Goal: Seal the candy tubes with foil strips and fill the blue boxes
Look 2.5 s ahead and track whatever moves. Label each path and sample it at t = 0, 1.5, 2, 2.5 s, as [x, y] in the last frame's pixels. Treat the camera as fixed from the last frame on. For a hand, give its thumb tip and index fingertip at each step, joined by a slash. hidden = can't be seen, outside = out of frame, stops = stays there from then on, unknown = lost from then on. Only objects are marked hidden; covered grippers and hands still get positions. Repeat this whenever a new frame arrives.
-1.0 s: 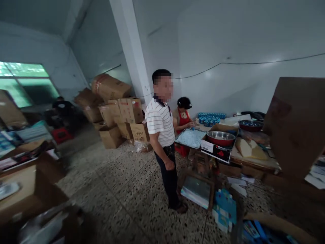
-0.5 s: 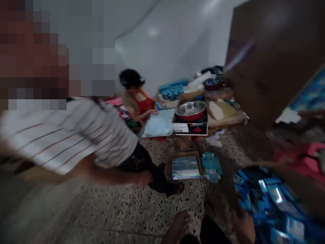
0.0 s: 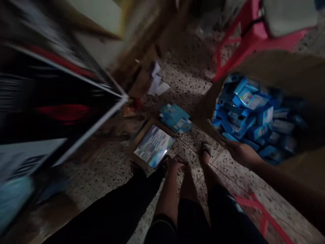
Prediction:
stack of large holographic foil sheets: [154, 145] [153, 144] [161, 141] hidden

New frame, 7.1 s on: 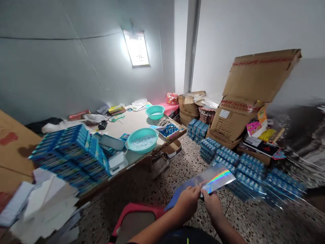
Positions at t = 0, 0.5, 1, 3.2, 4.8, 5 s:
stack of large holographic foil sheets: [211, 180] [213, 137] [194, 110] [158, 116] stops
narrow sheet of foil strips: [155, 127] [155, 127] [155, 127] [155, 123] [180, 123] [174, 129]
left hand: [195, 201]/[202, 189] [199, 145]/[202, 136] [185, 122]/[186, 115] [159, 121]/[157, 123] [179, 121]/[176, 120] [175, 126]/[174, 126]

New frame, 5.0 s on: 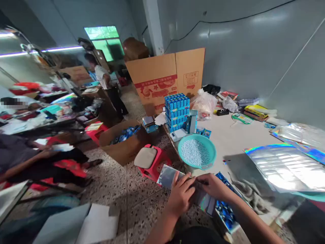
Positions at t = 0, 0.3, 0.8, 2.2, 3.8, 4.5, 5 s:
narrow sheet of foil strips: [190, 190] [171, 169] [157, 152] [170, 119] [170, 113] [187, 137] [186, 131]
left hand: [194, 193]/[197, 190] [170, 168]/[173, 161] [156, 150]/[160, 146] [167, 116]/[169, 111] [165, 121]/[169, 123] [165, 107]/[167, 101] [163, 106]/[168, 96]
right hand: [199, 188]/[197, 192] [176, 168]/[173, 170] [162, 147]/[158, 149] [175, 118]/[173, 119] unknown

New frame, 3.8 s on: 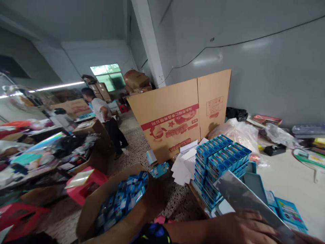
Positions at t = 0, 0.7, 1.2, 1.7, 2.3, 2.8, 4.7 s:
narrow sheet of foil strips: [249, 202] outside outside outside outside outside outside
small silver foil strip: hidden [244, 204] [239, 188] [228, 148] [227, 157] [225, 162] [231, 165]
left hand: outside [247, 201]/[233, 171] [248, 205]/[241, 162] [224, 148]/[230, 146] [224, 156]/[222, 159] [223, 158]/[216, 160] [235, 195]/[244, 201]

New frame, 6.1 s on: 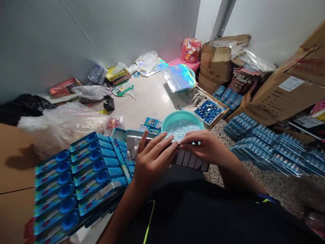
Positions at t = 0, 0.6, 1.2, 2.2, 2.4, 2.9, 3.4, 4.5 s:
narrow sheet of foil strips: [179, 155] [171, 155] [170, 155] [176, 137] [177, 144] [137, 175] stops
small silver foil strip: hidden hidden hidden [139, 162] [109, 179] [92, 186] [96, 186] [72, 208]
left hand: [173, 151]/[179, 145] [167, 155]/[175, 149] [168, 155]/[174, 150] [142, 170]/[122, 160] [113, 180]/[74, 172] [93, 187]/[56, 183] [79, 189]/[67, 191] [39, 217]/[67, 190]
right hand: [179, 146]/[179, 153] [174, 151]/[171, 156] [172, 147]/[171, 153] [182, 134]/[181, 136] [181, 138]/[180, 137] [111, 184]/[101, 173] [108, 175]/[99, 169] [86, 207]/[89, 209]

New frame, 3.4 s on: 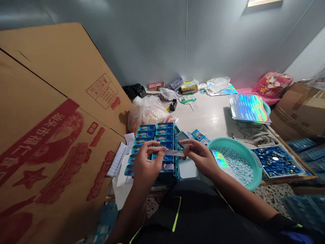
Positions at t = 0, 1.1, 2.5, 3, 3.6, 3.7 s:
small silver foil strip: [174, 153] [167, 156] [171, 154] [171, 156] [173, 160] [173, 159]
left hand: [165, 148]/[158, 145] [161, 150]/[164, 145] [165, 153]/[168, 152] [164, 153]/[164, 148] [160, 150]/[157, 142] [160, 148]/[157, 142]
right hand: [184, 151]/[180, 144] [174, 162]/[171, 165] [177, 153]/[178, 150] [176, 157]/[181, 156] [175, 160]/[177, 158] [177, 159]/[178, 157]

